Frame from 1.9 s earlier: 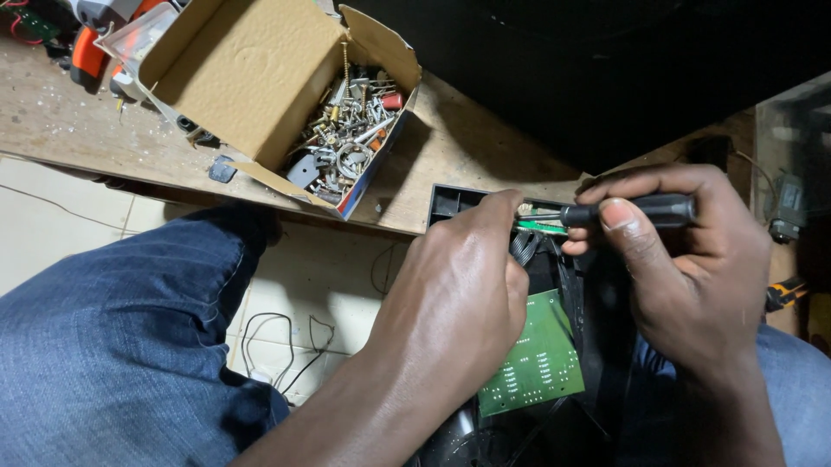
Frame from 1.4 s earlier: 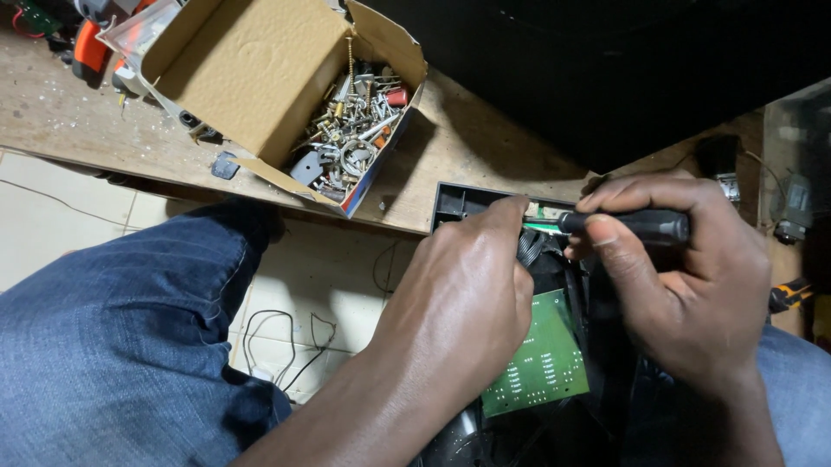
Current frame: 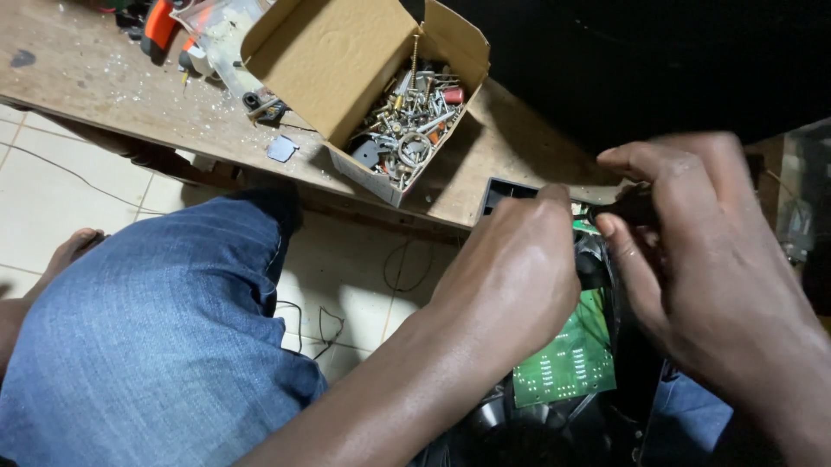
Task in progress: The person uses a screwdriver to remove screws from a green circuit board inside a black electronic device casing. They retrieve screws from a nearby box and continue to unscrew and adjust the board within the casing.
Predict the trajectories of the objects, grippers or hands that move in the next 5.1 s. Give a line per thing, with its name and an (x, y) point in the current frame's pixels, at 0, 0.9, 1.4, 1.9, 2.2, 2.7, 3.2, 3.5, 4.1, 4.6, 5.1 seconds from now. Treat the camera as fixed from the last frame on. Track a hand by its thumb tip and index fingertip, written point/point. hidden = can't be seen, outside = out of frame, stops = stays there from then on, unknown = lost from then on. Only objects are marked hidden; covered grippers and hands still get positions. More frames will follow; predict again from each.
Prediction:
black-handled screwdriver: (626, 210) (660, 208) (642, 210) (648, 211) (642, 211) (638, 215) (655, 217) (643, 215) (655, 215) (657, 221) (642, 221)
left hand: (539, 259)/(556, 235) (550, 260)/(570, 223) (549, 251)/(567, 236) (549, 188)/(583, 158) (556, 183)/(566, 182) (510, 195)/(527, 194) (508, 200)/(530, 199) (506, 202)/(528, 211) (507, 216)/(539, 201) (508, 214)/(539, 194) (501, 222)/(538, 197)
right hand: (608, 223)/(611, 150) (601, 175)/(646, 175) (603, 217)/(647, 174) (595, 191)/(641, 190) (581, 197)/(632, 188) (593, 222)/(642, 177) (590, 189)/(634, 201) (615, 215)/(629, 181) (620, 221)/(642, 193) (630, 232)/(637, 207) (617, 232)/(625, 211)

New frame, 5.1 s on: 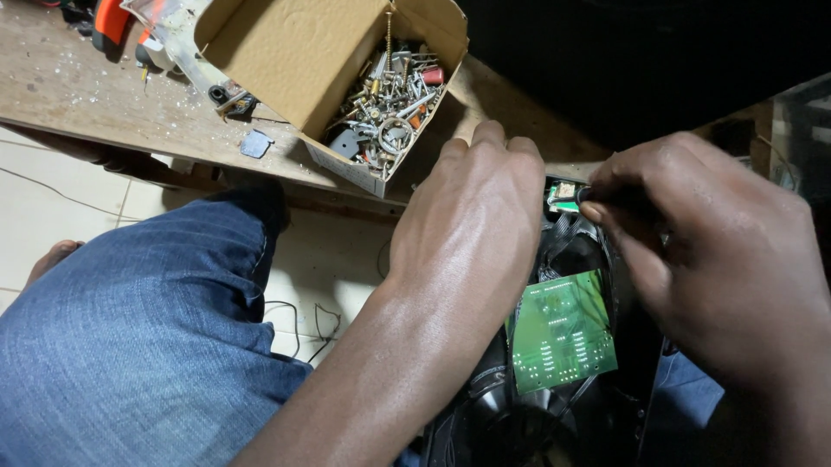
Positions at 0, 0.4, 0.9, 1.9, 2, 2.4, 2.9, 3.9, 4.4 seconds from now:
black-handled screwdriver: (615, 200) (615, 195) (690, 202) (697, 269) (694, 272) (723, 277) (714, 268) (710, 293) (697, 287)
large green circuit board: (562, 331) (562, 331) (562, 331) (577, 314) (576, 315) (614, 330) (620, 328) (597, 318) (573, 308)
black plastic device casing: (545, 359) (543, 361) (559, 374) (597, 363) stops
left hand: (476, 209)/(512, 181) (490, 197)/(503, 195) (488, 197)/(504, 192) (567, 291)/(565, 288) (564, 285)/(567, 288) (579, 265)/(588, 284) (580, 263)/(600, 291) (585, 279)/(576, 263) (555, 265)/(565, 256)
right hand: (592, 212)/(599, 190) (577, 195)/(612, 179) (618, 199)/(661, 185) (651, 269)/(670, 273) (649, 272)/(672, 274) (675, 276)/(663, 262) (665, 273)/(649, 258) (661, 307)/(655, 297) (643, 292)/(663, 302)

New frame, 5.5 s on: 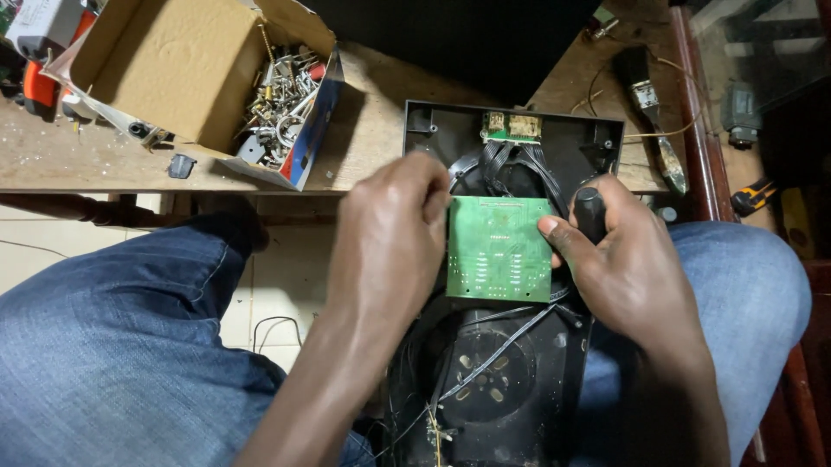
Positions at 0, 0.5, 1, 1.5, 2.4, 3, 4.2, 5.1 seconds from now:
black-handled screwdriver: (590, 218) (598, 215) (577, 256) (582, 249) (586, 246) (598, 244) (600, 242) (606, 234)
large green circuit board: (500, 248) (498, 248) (496, 298) (498, 290) (502, 268) (505, 264) stops
black plastic device casing: (497, 301) (495, 308) (510, 344) (505, 333) (510, 325) stops
left hand: (424, 190)/(446, 198) (405, 270)/(396, 229) (419, 329)/(405, 278) (484, 367)/(427, 223) (474, 327)/(442, 225) (478, 323)/(451, 224) (480, 316)/(451, 208) (483, 319)/(460, 215)
right hand: (548, 219)/(575, 235) (547, 214)/(578, 229) (544, 266)/(577, 283) (546, 259)/(582, 273) (565, 257)/(560, 232) (564, 253)/(568, 243) (559, 248)/(575, 246) (560, 238)/(564, 218)

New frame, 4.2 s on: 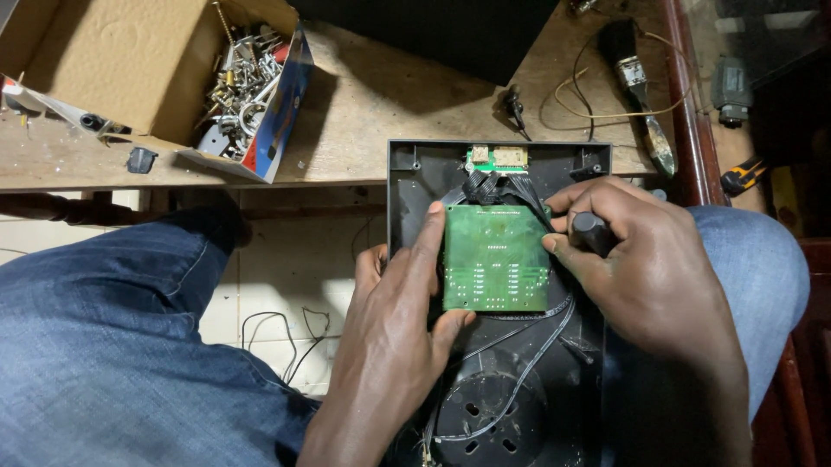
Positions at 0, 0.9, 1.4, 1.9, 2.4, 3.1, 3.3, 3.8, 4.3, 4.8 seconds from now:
black-handled screwdriver: (591, 235) (597, 226) (600, 229) (605, 230) (632, 226) (657, 208) (649, 210) (645, 215) stops
left hand: (468, 314)/(435, 204) (472, 318)/(445, 211) (471, 318)/(444, 210) (470, 315)/(438, 216) (350, 226)/(357, 156) (156, 99)/(213, 107) (198, 87)/(203, 88) (171, 83)/(200, 74) (188, 69)/(192, 74) (209, 63)/(231, 76)
right hand: (549, 242)/(565, 240) (550, 231)/(553, 210) (552, 232)/(559, 216) (551, 236)/(585, 247) (574, 231)/(605, 247) (600, 199)/(630, 171) (595, 207)/(615, 179) (593, 215)/(608, 184) (590, 211)/(600, 186) (592, 215)/(601, 186)

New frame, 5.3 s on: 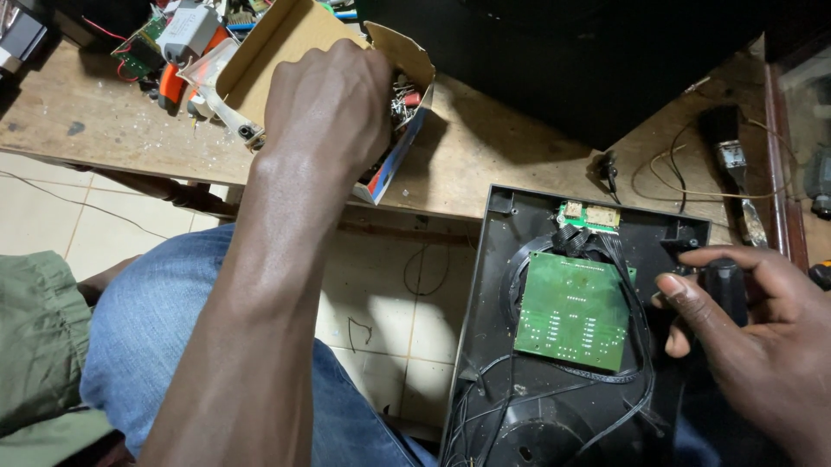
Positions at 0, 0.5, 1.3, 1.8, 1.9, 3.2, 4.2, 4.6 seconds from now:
black-handled screwdriver: (723, 291) (727, 292) (726, 303) (718, 321) (719, 317) (668, 287) (668, 280) (681, 280)
small metal screw: hidden hidden (496, 161) (650, 305) (654, 305) hidden hidden hidden
left hand: (340, 98)/(356, 106) (379, 96)/(375, 99) (489, 157)/(480, 162) (655, 312)/(649, 287) (658, 304)/(641, 285) (580, 309)/(589, 312) (579, 299)/(593, 288) (582, 301)/(595, 289)
right hand: (668, 283)/(683, 257) (673, 281)/(685, 258) (669, 304)/(672, 289) (653, 319)/(658, 305) (658, 315)/(659, 299) (645, 286)/(656, 288) (640, 268)/(655, 279) (649, 269)/(661, 279)

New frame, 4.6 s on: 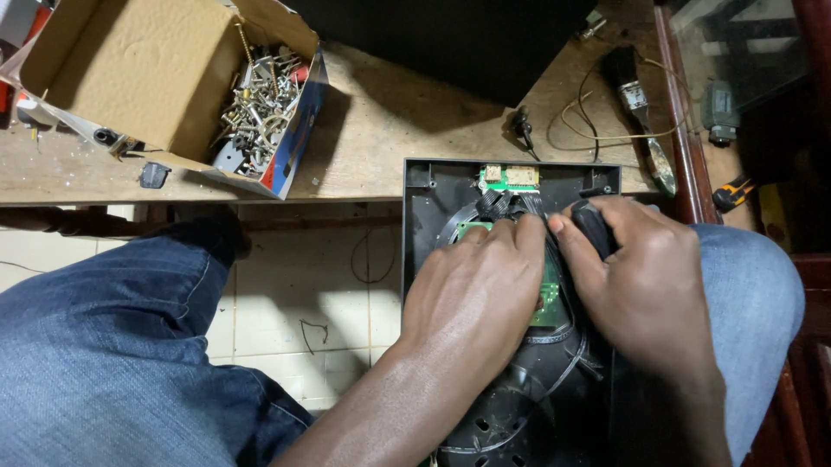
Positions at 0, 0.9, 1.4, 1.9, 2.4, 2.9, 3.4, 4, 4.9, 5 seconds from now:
black-handled screwdriver: (592, 227) (584, 228) (699, 212) (650, 208) (640, 205) (636, 208) (651, 214) (656, 217) (605, 218) (607, 215)
left hand: (507, 264)/(518, 250) (440, 225)/(417, 204) (512, 251)/(523, 207) (517, 264)/(533, 242) (524, 264)/(546, 228) (524, 267)/(546, 223) (519, 268)/(544, 222) (513, 269)/(541, 224) (507, 278)/(538, 247) (520, 271)/(549, 227)
right hand: (563, 221)/(575, 229) (559, 221)/(582, 250) (753, 207)/(696, 184) (613, 198)/(662, 171) (604, 200)/(659, 150) (607, 200)/(654, 149) (602, 186)/(642, 192) (614, 177)/(646, 163) (554, 241)/(595, 182) (580, 222)/(590, 190)

